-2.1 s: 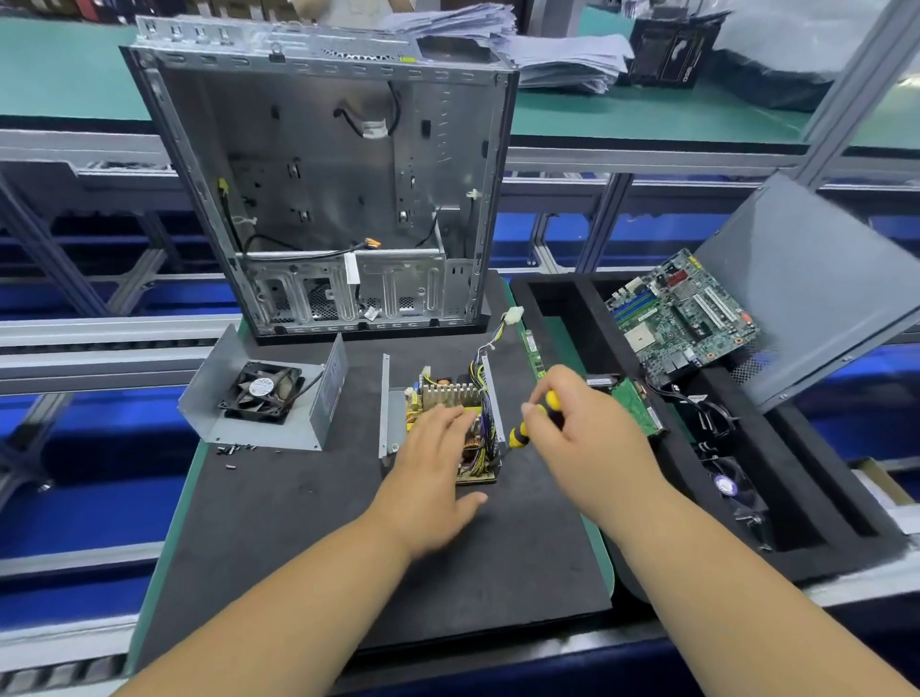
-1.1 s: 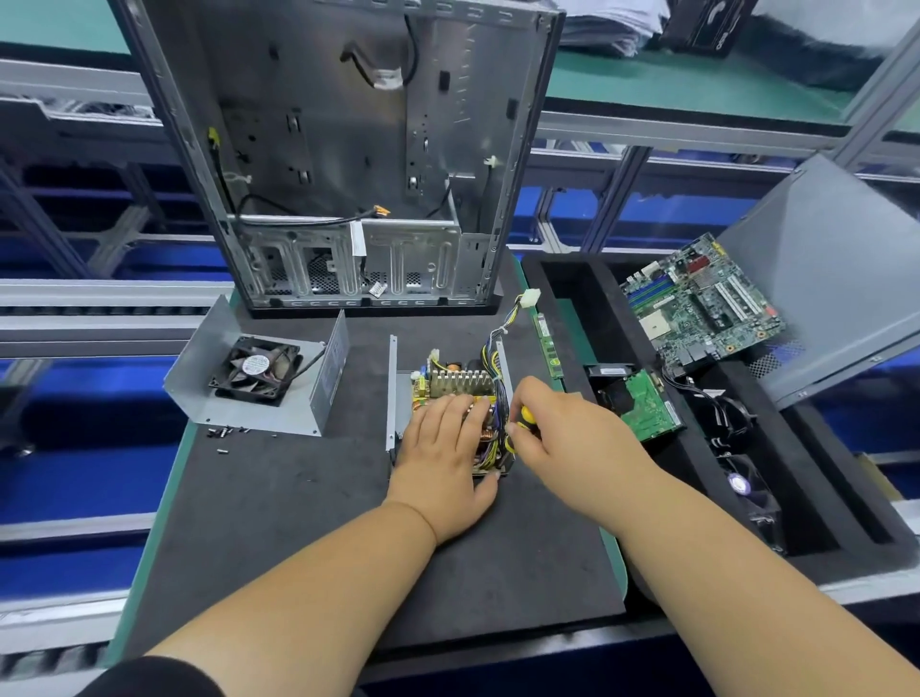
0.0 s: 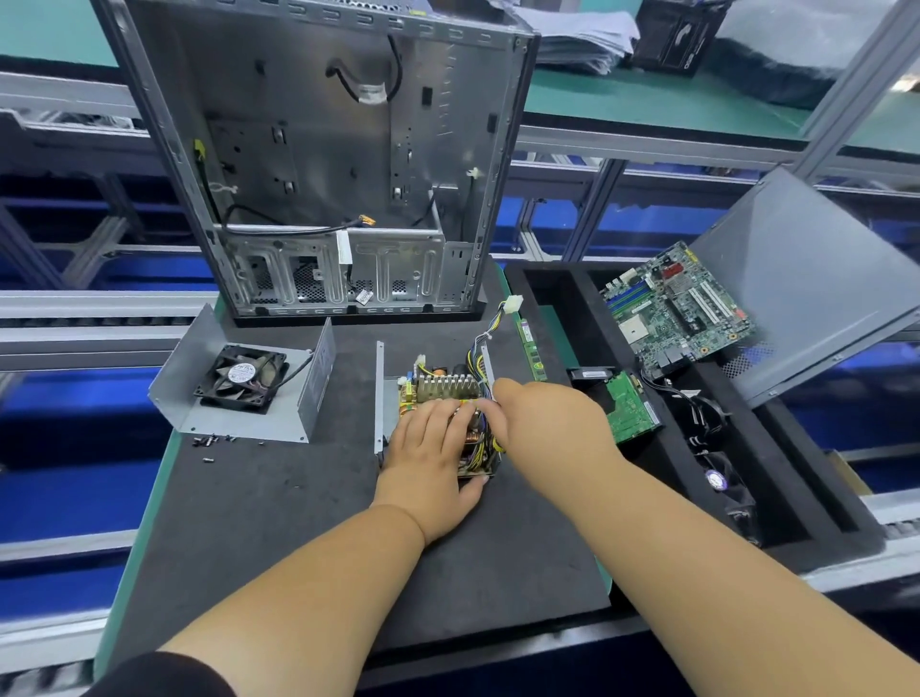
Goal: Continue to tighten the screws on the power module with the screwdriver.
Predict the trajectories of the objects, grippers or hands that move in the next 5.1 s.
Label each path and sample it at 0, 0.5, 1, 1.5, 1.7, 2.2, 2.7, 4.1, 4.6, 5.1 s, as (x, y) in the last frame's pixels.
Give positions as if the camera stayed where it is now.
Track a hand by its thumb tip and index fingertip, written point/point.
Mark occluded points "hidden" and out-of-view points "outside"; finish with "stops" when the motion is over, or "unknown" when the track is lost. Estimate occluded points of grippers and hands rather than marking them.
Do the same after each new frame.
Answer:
right hand: (481, 398)/(506, 409) (483, 405)/(509, 412) (477, 397)/(501, 409) (488, 417)/(484, 407) (501, 425)/(487, 416) (479, 416)/(484, 409) (490, 423)/(486, 402) (500, 427)/(505, 413) (508, 427)/(510, 414) (490, 420)/(510, 412)

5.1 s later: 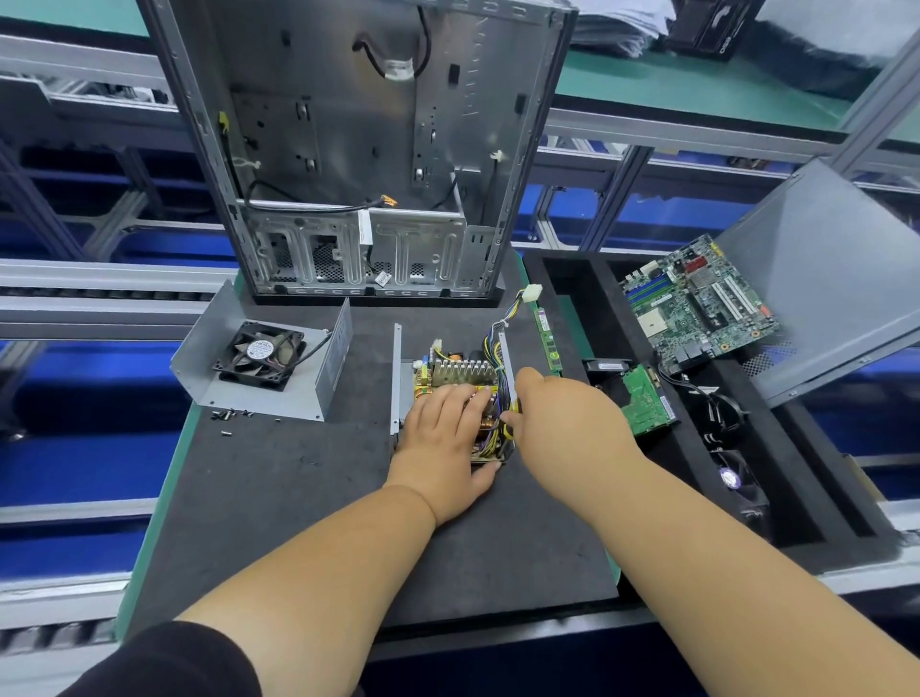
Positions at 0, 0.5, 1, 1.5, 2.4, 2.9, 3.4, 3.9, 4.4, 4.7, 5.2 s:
yellow and black screwdriver: hidden (532, 415) (584, 336) (577, 344) (532, 339) (525, 340) (541, 338) (525, 320) (551, 367) (581, 384) (524, 336)
open power supply module with circuit board and wires: (453, 400) (460, 402) (477, 404) (463, 399) (471, 388) (470, 386) (482, 377) (482, 375) (465, 380) (497, 383) (516, 390)
left hand: (493, 466)/(476, 394) (503, 460)/(485, 379) (425, 382)/(400, 324) (391, 386)/(400, 372) (412, 346)/(446, 315) (427, 341)/(432, 307) (494, 379)/(501, 375) (527, 396)/(504, 367) (513, 373)/(498, 376) (497, 357)/(495, 357) (436, 370)/(434, 378)
right hand: (506, 406)/(528, 399) (526, 394)/(554, 393) (588, 376)/(581, 363) (541, 362)/(540, 368) (510, 350)/(522, 368) (511, 364)/(520, 371) (521, 358)/(528, 367) (504, 336)/(517, 341) (525, 375)/(557, 388) (553, 398)/(564, 412) (520, 341)/(508, 314)

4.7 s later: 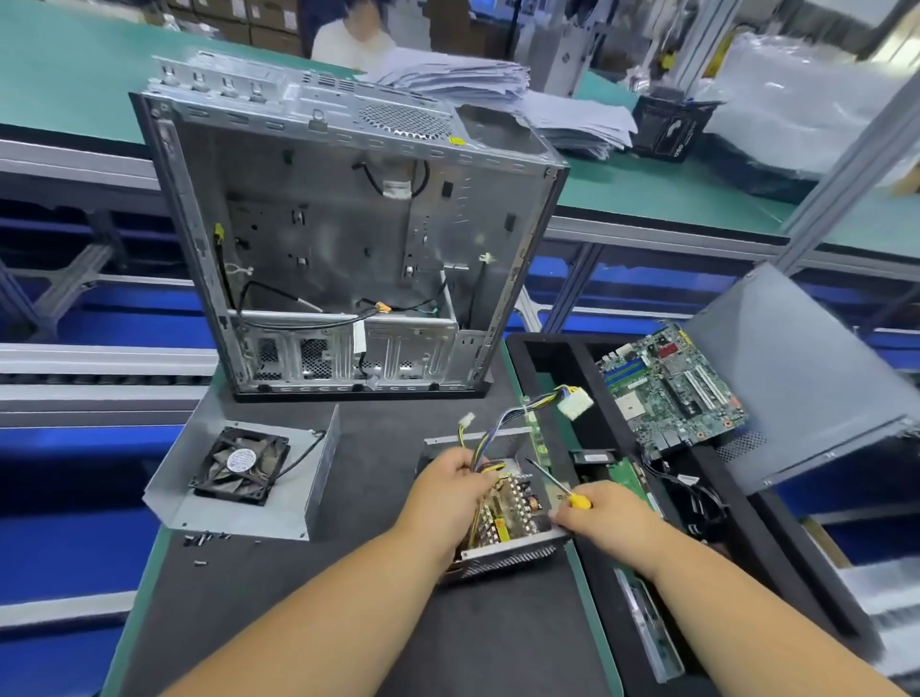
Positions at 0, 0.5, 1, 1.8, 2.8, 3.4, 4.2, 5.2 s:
yellow and black screwdriver: (576, 499) (515, 440) (572, 479) (574, 473) (342, 455) (355, 470) (416, 427) (674, 424)
open power supply module with circuit board and wires: (496, 507) (496, 508) (538, 518) (516, 509) stops
small screw: hidden hidden hidden hidden hidden (189, 541) hidden (553, 434)
left hand: (493, 472)/(490, 472) (433, 494)/(430, 501) (433, 450)/(445, 474) (388, 480)/(385, 466) (161, 562)/(168, 552) (176, 542)/(179, 539) (302, 479)/(289, 486) (545, 433)/(554, 434)
right hand: (548, 512)/(561, 531) (513, 447)/(499, 416) (589, 481)/(584, 486) (570, 491)/(587, 486) (348, 474)/(355, 456) (359, 487)/(364, 469) (442, 452)/(431, 429) (696, 414)/(693, 413)

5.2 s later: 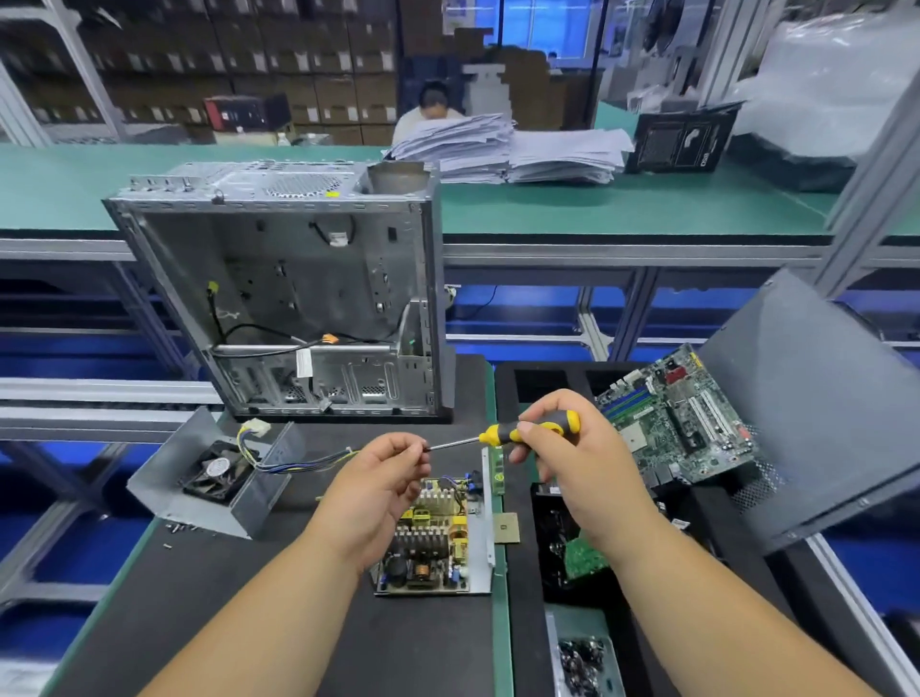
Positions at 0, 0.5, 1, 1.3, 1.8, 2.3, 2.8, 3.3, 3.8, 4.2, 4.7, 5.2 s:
yellow and black screwdriver: (499, 434) (519, 430) (479, 402) (465, 400) (486, 415) (494, 419) (526, 427) (505, 429) (488, 437) (480, 441) (476, 453) (475, 457)
small screw: (427, 448) (447, 446) (418, 420) (409, 418) (424, 430) (440, 432) (471, 438) (458, 445) hidden hidden hidden hidden
left hand: (420, 447)/(427, 448) (441, 454)/(445, 451) (413, 425)/(419, 424) (403, 421)/(409, 420) (417, 438)/(424, 430) (434, 428)/(436, 409) (475, 473)/(464, 459) (475, 475)/(471, 461) (475, 467)/(464, 456) (477, 472)/(466, 459) (478, 476)/(469, 462) (478, 479)/(472, 463)
right hand: (525, 425)/(521, 423) (545, 421)/(542, 419) (502, 393)/(499, 392) (488, 393)/(487, 390) (509, 408)/(512, 414) (518, 409)/(519, 417) (541, 421)/(546, 420) (515, 423)/(526, 421) (496, 430)/(510, 424) (483, 436)/(497, 429) (474, 454)/(487, 446) (472, 458)/(484, 449)

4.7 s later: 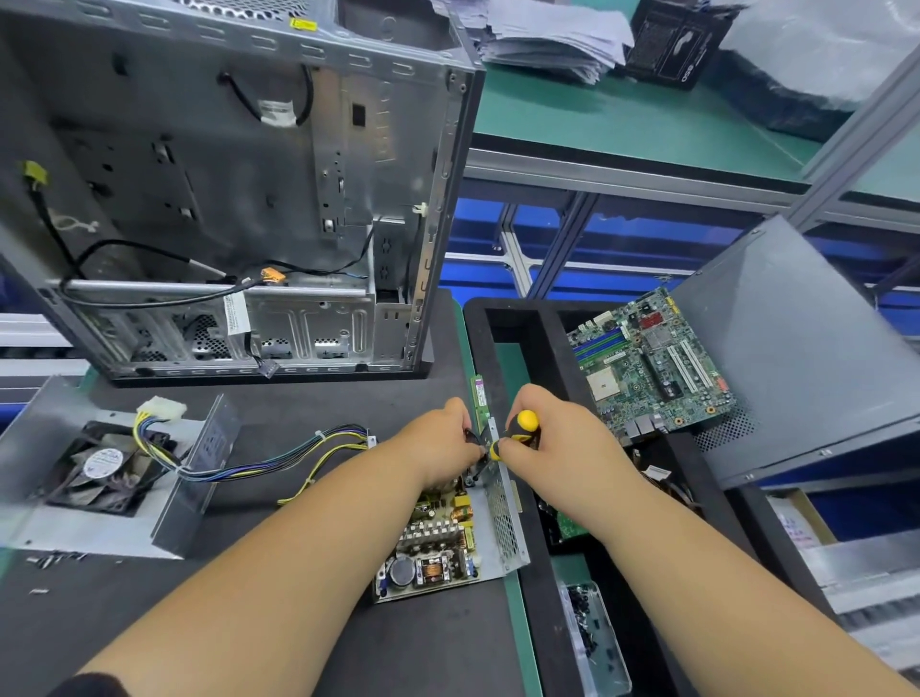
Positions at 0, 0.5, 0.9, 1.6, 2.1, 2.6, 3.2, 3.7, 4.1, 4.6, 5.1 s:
yellow and black screwdriver: (507, 440) (502, 442) (500, 442) (490, 455) stops
left hand: (478, 447)/(465, 431) (477, 450)/(467, 431) (477, 450)/(466, 430) (479, 448)/(464, 433) (481, 448)/(464, 432) (470, 442)/(462, 432) (475, 441)/(462, 434) (482, 451)/(462, 433) (460, 438)/(456, 435) (481, 447)/(462, 434) (476, 448)/(463, 432)
right hand: (503, 440)/(522, 431) (498, 443)/(513, 432) (494, 447)/(509, 436) (503, 444)/(489, 432) (502, 444)/(496, 431) (471, 426)/(502, 435) (479, 410)/(515, 433) (484, 432)/(505, 421) (465, 411)/(521, 445) (476, 430)/(502, 425) (490, 440)/(490, 420)

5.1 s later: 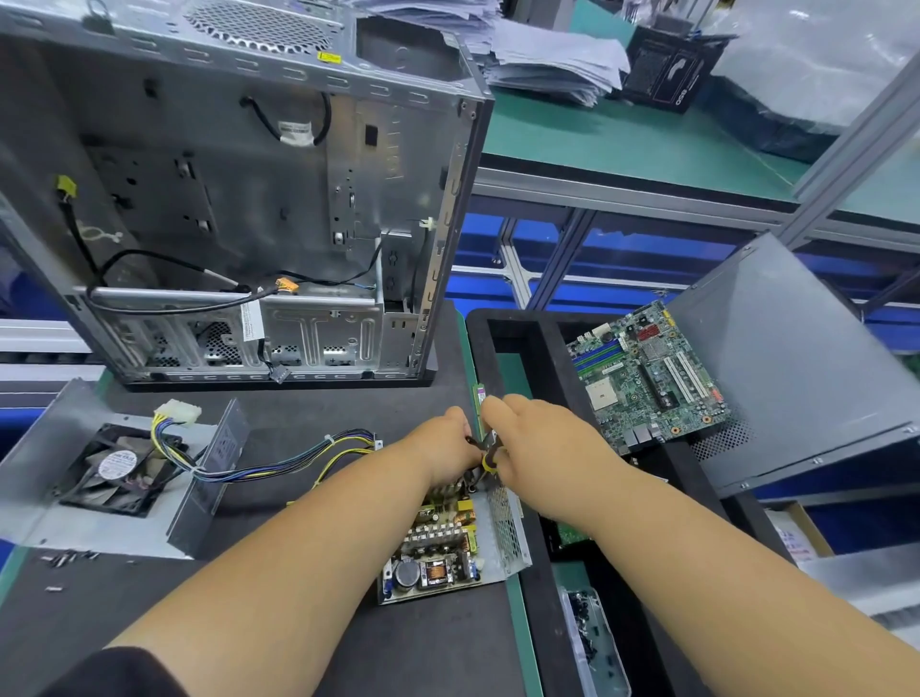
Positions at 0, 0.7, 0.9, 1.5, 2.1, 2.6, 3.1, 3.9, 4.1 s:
right hand: (494, 444)/(493, 425) (487, 442)/(481, 417) (478, 439)/(499, 431) (481, 426)/(508, 441) (479, 435)/(506, 437) (479, 432)/(506, 433) (474, 440)/(490, 438) (480, 447)/(489, 432) (475, 444)/(511, 439)

